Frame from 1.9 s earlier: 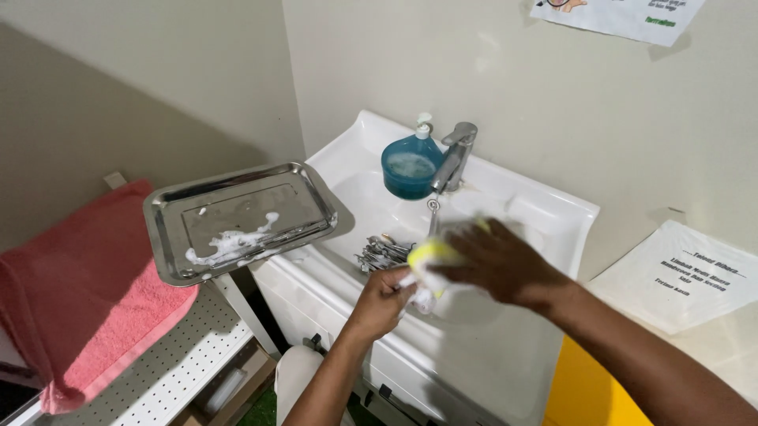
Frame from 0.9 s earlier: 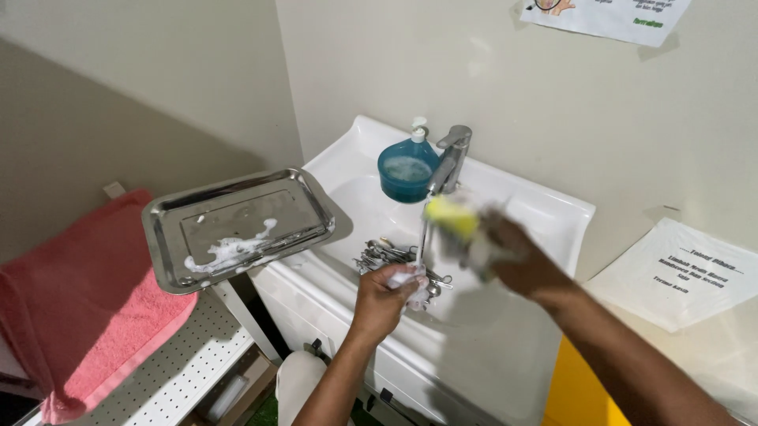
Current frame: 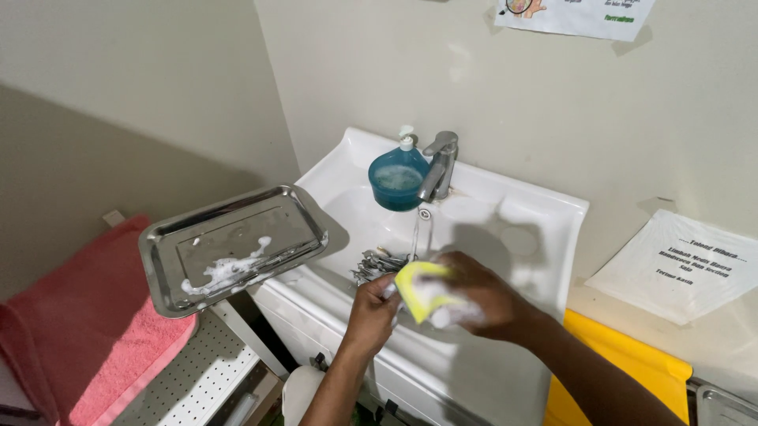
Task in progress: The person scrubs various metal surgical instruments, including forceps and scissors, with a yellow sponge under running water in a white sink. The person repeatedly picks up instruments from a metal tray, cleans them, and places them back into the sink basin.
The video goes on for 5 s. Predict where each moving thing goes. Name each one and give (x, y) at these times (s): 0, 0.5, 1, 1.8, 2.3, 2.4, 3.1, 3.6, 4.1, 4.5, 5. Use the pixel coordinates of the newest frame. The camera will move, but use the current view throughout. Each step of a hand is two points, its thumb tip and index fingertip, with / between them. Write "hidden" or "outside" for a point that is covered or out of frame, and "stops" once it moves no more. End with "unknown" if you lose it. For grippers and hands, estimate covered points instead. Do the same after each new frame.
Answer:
yellow and green sponge: (426, 290) (463, 190) (454, 198) (438, 231) (414, 273) (418, 272) (456, 187) (465, 199) (442, 209) (439, 211) (427, 232)
slim metal instrument: (415, 247) (420, 259) (425, 261) (415, 260) (420, 248) (422, 249) (421, 257) (384, 264) (386, 275) hidden hidden
left hand: (406, 293)/(414, 282) (418, 297)/(418, 288) (422, 297)/(421, 284) (414, 294)/(413, 281) (412, 295)/(412, 280) (410, 299)/(414, 279) (408, 299)/(419, 282) (359, 255)/(377, 246) (372, 270)/(369, 268) (359, 262)/(368, 251) (368, 258)/(378, 249)
right hand: (439, 321)/(419, 282) (468, 221)/(449, 190) (467, 218)/(443, 198) (457, 267)/(441, 242) (438, 289)/(406, 286) (444, 279)/(410, 280) (453, 217)/(442, 195) (463, 224)/(480, 188) (443, 232)/(457, 191) (443, 241)/(459, 208) (435, 253)/(435, 217)

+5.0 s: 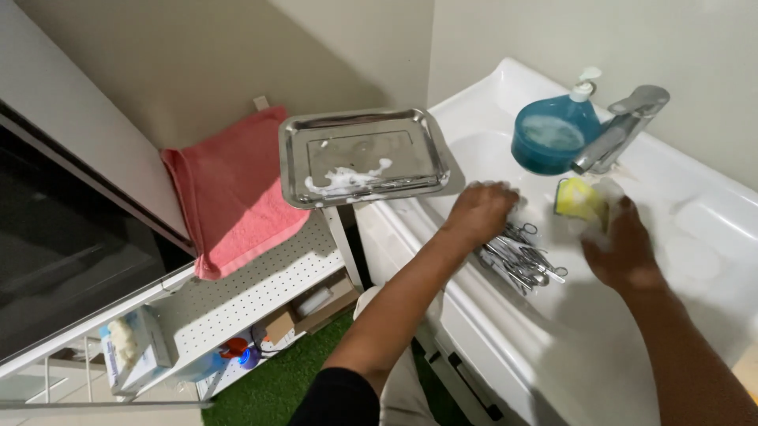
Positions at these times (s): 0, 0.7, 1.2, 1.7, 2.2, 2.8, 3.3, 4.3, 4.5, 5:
yellow and green sponge: (584, 204) (524, 224) (494, 201) (462, 193) (460, 195) (459, 194) (458, 193) (663, 196) (661, 190) (678, 105)
long metal tweezers: hidden hidden hidden hidden (418, 186) (398, 172) (387, 138) (543, 201) (545, 204) (547, 196)
chrome faucet lever: (640, 101) (640, 101) (640, 101) (640, 101) (640, 101) (640, 101) (640, 101) (640, 101) (640, 101) (648, 83)
left hand: (500, 210)/(515, 203) (412, 205)/(397, 172) (410, 198)/(398, 167) (411, 202)/(397, 178) (399, 192)/(408, 183) (377, 181)/(395, 165) (385, 153)/(392, 133) (543, 207)/(554, 196) (543, 206)/(554, 198) (539, 189)/(552, 182)
right hand: (584, 231)/(604, 190) (540, 248)/(539, 199) (505, 229)/(506, 185) (457, 208)/(469, 187) (458, 202)/(464, 187) (456, 204)/(465, 186) (455, 203)/(462, 187) (650, 202)/(655, 182) (646, 193)/(652, 169) (680, 93)/(663, 83)

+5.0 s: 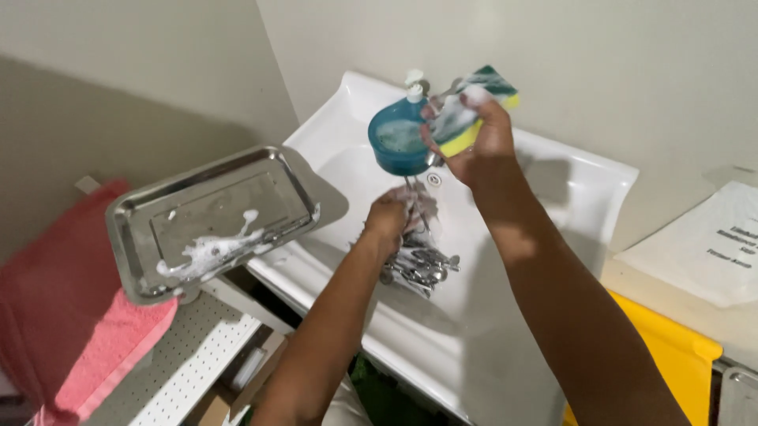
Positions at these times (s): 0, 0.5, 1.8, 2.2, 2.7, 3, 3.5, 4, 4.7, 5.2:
yellow and green sponge: (471, 109) (482, 180) (483, 172) (460, 204) (462, 197) (485, 132) (466, 146) (430, 193) (411, 234) (455, 168)
long metal tweezers: (417, 205) (426, 208) (424, 197) (419, 201) (413, 198) (402, 195) (405, 191) (403, 201) (411, 192) (411, 213)
left hand: (408, 201)/(417, 191) (423, 198)/(431, 189) (425, 203)/(434, 190) (417, 196)/(425, 181) (411, 184)/(412, 170) (398, 180)/(396, 169) (381, 186)/(375, 182) (387, 199)/(387, 199) (401, 245)/(407, 227) (405, 256)/(407, 241)
right hand: (467, 100)/(455, 93) (470, 169)/(463, 172) (471, 176)/(469, 165) (455, 210)/(448, 200) (453, 204)/(449, 195) (477, 153)/(476, 134) (458, 166)/(442, 147) (431, 221)/(443, 172) (425, 266)/(395, 230) (465, 199)/(451, 164)

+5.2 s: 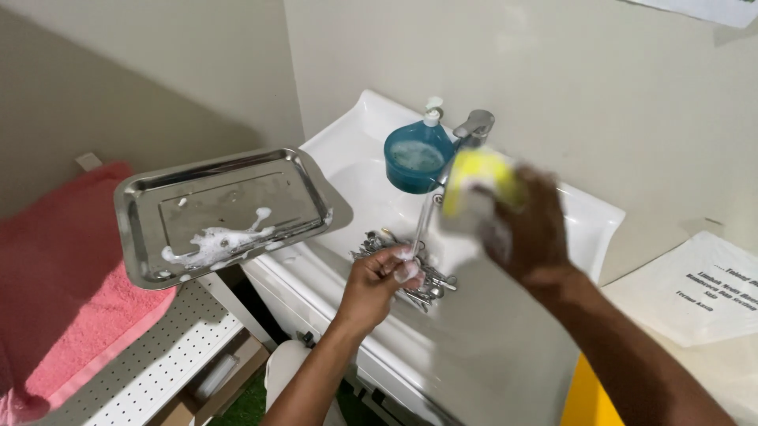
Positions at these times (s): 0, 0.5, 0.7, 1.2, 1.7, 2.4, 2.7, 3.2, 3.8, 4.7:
yellow and green sponge: (478, 187) (452, 201) (422, 271) (451, 201) (425, 265) (430, 266) (453, 197) (458, 203) (448, 285) (440, 284)
long metal tweezers: (422, 227) (418, 239) (421, 222) (425, 238) (425, 222) (422, 227) (425, 239) (426, 245) (414, 223) (393, 220)
left hand: (412, 268)/(414, 254) (412, 269)/(413, 255) (411, 274)/(416, 256) (418, 274)/(421, 262) (412, 272)/(417, 258) (415, 280)/(420, 262) (420, 275)/(420, 264) (421, 274)/(419, 265) (380, 219)/(387, 217) (408, 237)/(419, 239)
right hand: (482, 217)/(477, 183) (465, 228)/(440, 200) (449, 298)/(422, 257) (467, 224)/(458, 197) (453, 293)/(421, 258) (454, 287)/(427, 258) (465, 236)/(449, 208) (464, 237)/(444, 217) (482, 298)/(452, 250) (447, 325)/(434, 251)

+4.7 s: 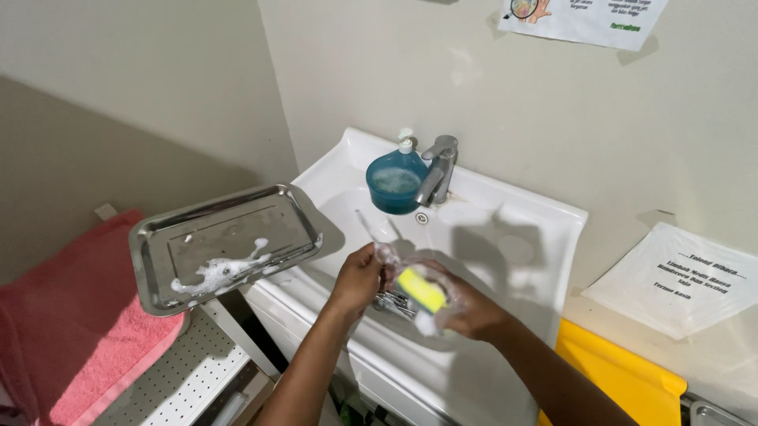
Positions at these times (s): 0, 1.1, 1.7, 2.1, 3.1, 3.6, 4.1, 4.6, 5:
yellow and green sponge: (422, 291) (423, 231) (420, 252) (404, 284) (413, 278) (433, 246) (455, 259) (499, 223) (463, 207)
long metal tweezers: (374, 237) (408, 269) (405, 260) (418, 247) (403, 243) (411, 269) (413, 252) (428, 256) (427, 258)
left hand: (389, 251)/(400, 252) (403, 294)/(407, 281) (410, 297)/(418, 285) (408, 303)/(412, 294) (399, 291)/(407, 284) (408, 297)/(420, 289) stops
right hand: (431, 330)/(414, 261) (434, 259)/(413, 242) (449, 284)/(412, 267) (432, 300)/(403, 293) (439, 294)/(418, 280) (447, 258)/(441, 249) (467, 252)/(464, 233) (512, 246)/(497, 212) (463, 242)/(457, 225)

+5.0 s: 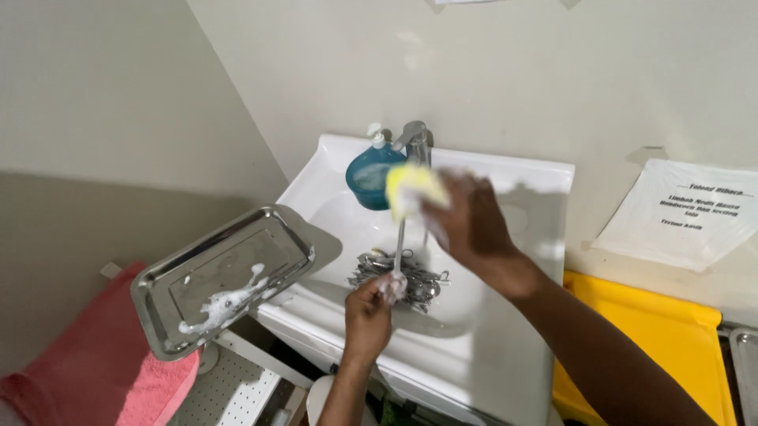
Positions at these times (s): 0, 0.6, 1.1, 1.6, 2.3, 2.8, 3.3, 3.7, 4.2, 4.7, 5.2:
yellow and green sponge: (416, 191) (426, 189) (389, 241) (381, 249) (375, 254) (378, 252) (380, 253) (374, 253) (386, 228) (395, 238) (411, 212)
long metal tweezers: (399, 246) (370, 277) hidden hidden hidden hidden hidden hidden hidden hidden hidden
thin metal probe: hidden hidden hidden hidden hidden (275, 274) (253, 263) (224, 248) (321, 240) (359, 247) (385, 250)
left hand: (393, 289)/(398, 274) (341, 280)/(350, 277) (355, 283)/(360, 270) (353, 264)/(353, 257) (267, 282)/(260, 268) (281, 275)/(263, 276) (247, 266)/(248, 264) (227, 256)/(226, 243) (324, 242)/(330, 233) (343, 241)/(357, 234) (379, 270)/(386, 255)
right hand: (424, 224)/(413, 209) (436, 215)/(441, 188) (394, 254)/(390, 224) (394, 279)/(379, 255) (387, 277)/(374, 248) (384, 278)/(383, 252) (391, 275)/(382, 247) (387, 274)/(375, 243) (395, 256)/(391, 225) (398, 258)/(391, 237) (402, 240)/(392, 213)

